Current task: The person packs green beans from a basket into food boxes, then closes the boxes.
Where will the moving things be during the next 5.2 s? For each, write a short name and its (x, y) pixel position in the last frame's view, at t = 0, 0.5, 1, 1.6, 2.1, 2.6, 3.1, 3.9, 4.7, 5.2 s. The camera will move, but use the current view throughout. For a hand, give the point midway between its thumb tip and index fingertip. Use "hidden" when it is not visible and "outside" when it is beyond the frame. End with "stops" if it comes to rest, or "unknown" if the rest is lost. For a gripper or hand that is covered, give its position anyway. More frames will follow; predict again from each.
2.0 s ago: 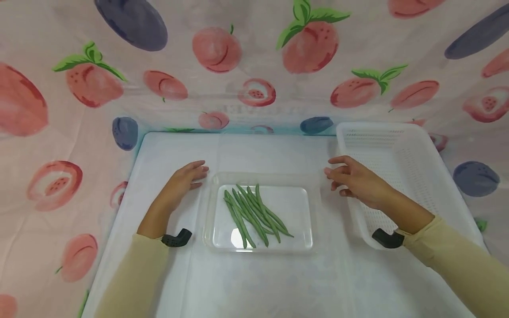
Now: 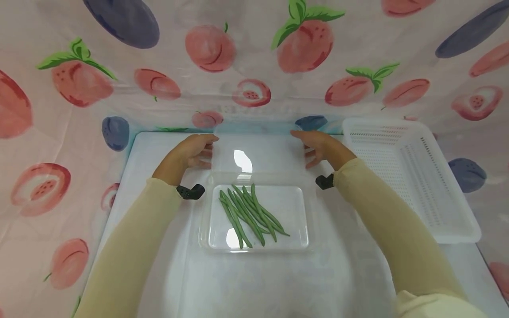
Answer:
translucent plastic lid: (258, 150) (257, 143) (256, 142) (257, 154) (257, 170) (259, 183) (259, 190) (260, 189) (261, 194) (262, 195)
clear food box with green beans: (258, 214) (258, 214) (258, 214) (258, 214) (258, 214) (258, 214) (258, 214) (260, 201) stops
left hand: (218, 141) (215, 130) (208, 125) (200, 139) (205, 166) (212, 186) (221, 195) (221, 192) (226, 203) (226, 205)
right hand: (299, 135) (305, 121) (313, 121) (321, 133) (309, 157) (310, 172) (304, 186) (303, 186) (299, 203) (300, 203)

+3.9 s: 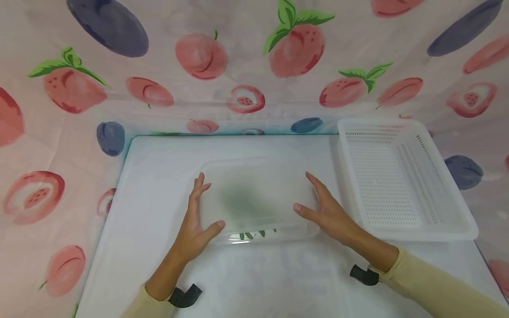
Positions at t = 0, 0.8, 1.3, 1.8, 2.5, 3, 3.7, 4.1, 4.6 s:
left hand: (218, 201) (224, 211) (224, 213) (226, 208) (227, 202) (241, 211) (243, 213) (239, 192) (239, 166)
right hand: (301, 190) (298, 207) (300, 207) (300, 206) (304, 203) (296, 206) (292, 207) (288, 184) (276, 156)

